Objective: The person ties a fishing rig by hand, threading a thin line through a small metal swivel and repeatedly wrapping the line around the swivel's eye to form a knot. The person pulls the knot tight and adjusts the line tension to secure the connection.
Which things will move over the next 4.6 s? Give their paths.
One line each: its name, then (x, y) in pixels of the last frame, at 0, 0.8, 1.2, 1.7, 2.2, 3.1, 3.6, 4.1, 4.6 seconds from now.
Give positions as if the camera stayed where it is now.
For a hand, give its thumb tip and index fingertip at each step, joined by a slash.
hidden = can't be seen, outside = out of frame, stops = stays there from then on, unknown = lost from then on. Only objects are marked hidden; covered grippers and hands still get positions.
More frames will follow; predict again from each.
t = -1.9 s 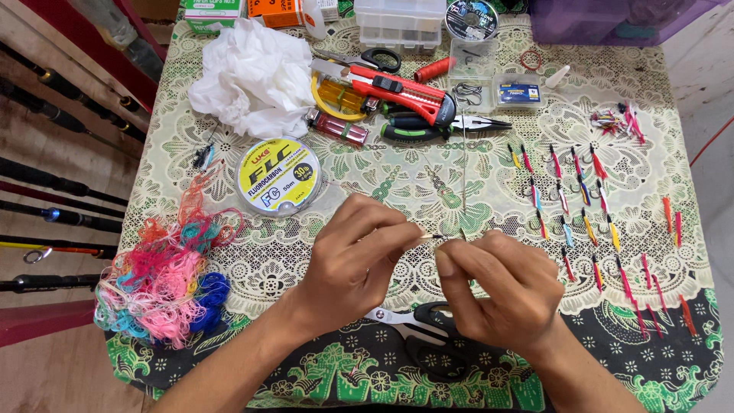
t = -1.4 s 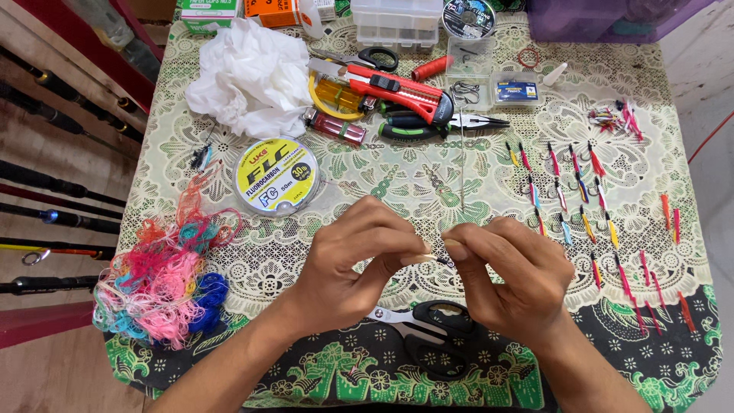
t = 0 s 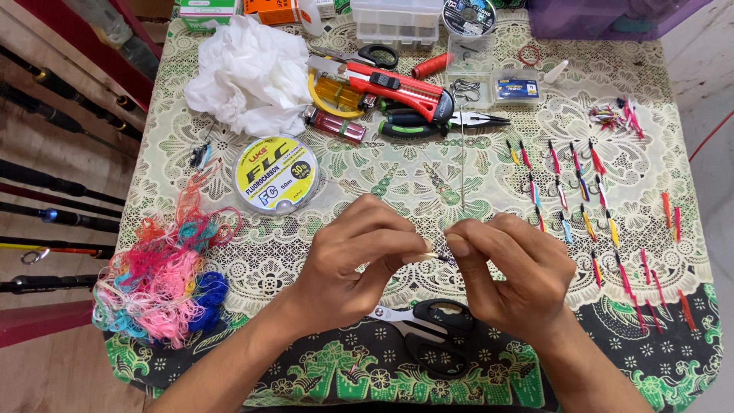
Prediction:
small fishing hook lure with black head and pale thread tail: (437, 256) (428, 233) (438, 253) (432, 244) (426, 230) (433, 245) (427, 231) (436, 245) (436, 253)
left hand: (413, 245)/(425, 249) (409, 235)/(416, 231) (415, 246)/(426, 247) (417, 246)/(417, 243) (407, 232)/(410, 232) (418, 246)/(419, 245) (408, 233)/(411, 233) (409, 239)/(422, 237) (417, 248)/(423, 249)
right hand: (457, 236)/(455, 237) (441, 252)/(442, 252) (458, 237)/(458, 238) (440, 244)/(436, 237) (431, 254)/(433, 254) (449, 239)/(444, 237) (429, 253)/(428, 253) (453, 239)/(454, 243) (452, 235)/(449, 239)

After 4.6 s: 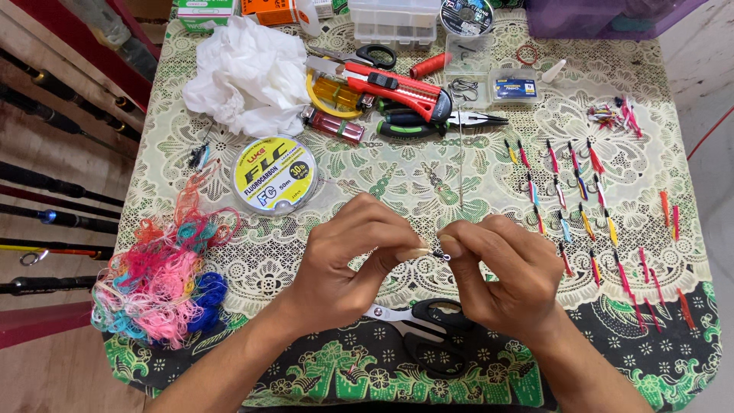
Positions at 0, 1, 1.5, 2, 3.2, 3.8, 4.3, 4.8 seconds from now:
small fishing hook lure with black head and pale thread tail: (434, 252) (433, 246) (431, 244) (423, 231) (421, 230) (434, 249) (423, 231) (426, 234)
left hand: (415, 247)/(420, 249) (409, 242)/(420, 241) (414, 245)/(416, 244) (399, 231)/(409, 231) (406, 230)/(406, 233) (410, 244)/(421, 242) (408, 235)/(408, 235) (407, 233)/(413, 231)
right hand: (449, 235)/(447, 239) (454, 240)/(455, 243) (446, 241)/(440, 240) (434, 254)/(435, 258) (426, 249)/(426, 252) (453, 234)/(454, 240) (427, 243)/(433, 251) (451, 240)/(450, 244)

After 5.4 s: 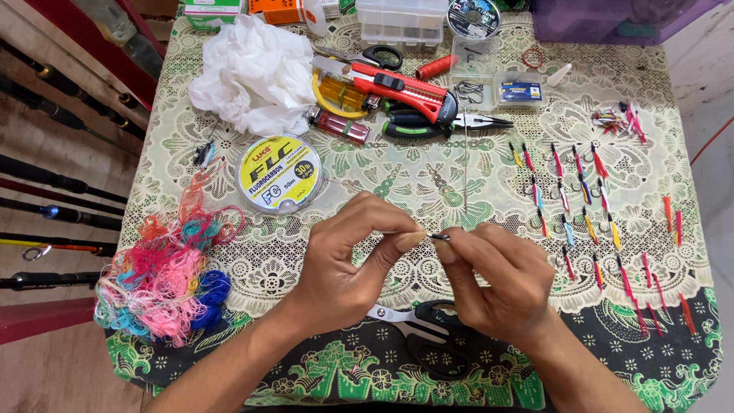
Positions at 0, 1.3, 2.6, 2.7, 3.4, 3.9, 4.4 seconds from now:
small fishing hook lure with black head and pale thread tail: (432, 235) (441, 255) (442, 247) (443, 251) (431, 233) (444, 255) (432, 229)
left hand: (416, 237)/(416, 237) (423, 249)/(427, 252) (413, 242)/(427, 240) (413, 243)/(428, 244) (413, 233)/(416, 234) (416, 249)/(428, 246) (414, 233)/(417, 230)
right hand: (441, 245)/(445, 238) (463, 236)/(464, 240) (464, 239)/(465, 242) (468, 236)/(468, 240) (439, 256)/(438, 256) (466, 239)/(468, 243) (454, 254)/(437, 229)

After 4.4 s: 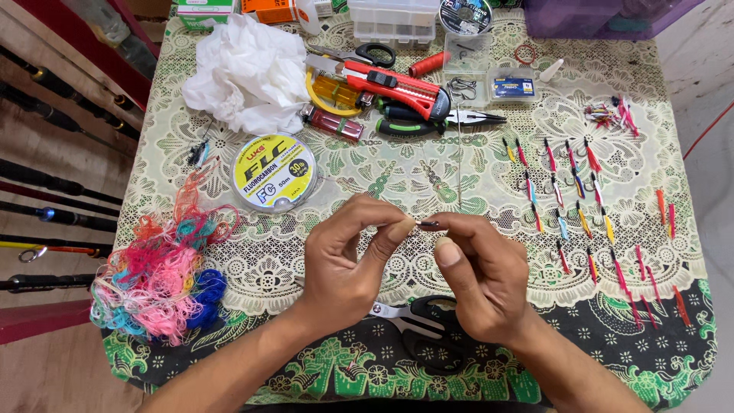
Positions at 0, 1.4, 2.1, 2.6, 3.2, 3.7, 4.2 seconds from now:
small fishing hook lure with black head and pale thread tail: (423, 224) (432, 239) (431, 234) (436, 229) (453, 212) (429, 215) (426, 221)
left hand: (405, 228)/(408, 225) (413, 211)/(413, 225) (429, 240)/(423, 236) (428, 242)/(415, 247) (422, 241)/(412, 246) (425, 232)/(421, 214) (427, 237)/(427, 223)
right hand: (446, 248)/(429, 224) (456, 222)/(447, 230) (452, 225)/(441, 233) (455, 222)/(444, 227) (471, 199)/(461, 203) (456, 202)/(445, 204) (453, 207)/(441, 208)

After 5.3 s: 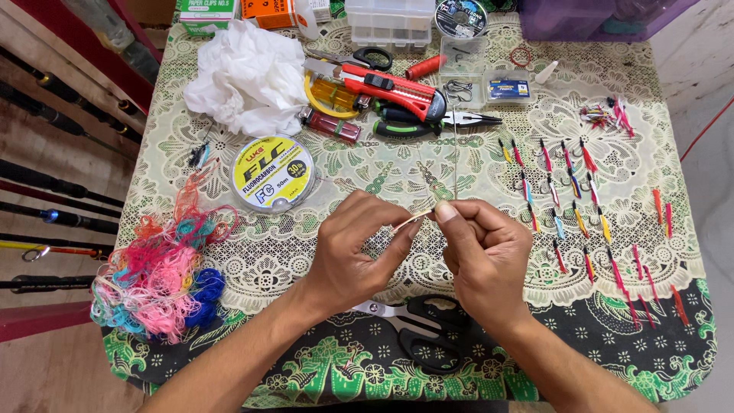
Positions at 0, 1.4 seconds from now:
small fishing hook lure with black head and pale thread tail: (417, 217) (467, 184)
left hand: (419, 226)/(419, 220) (397, 212)/(403, 202)
right hand: (442, 207)/(431, 209) (496, 173)/(484, 176)

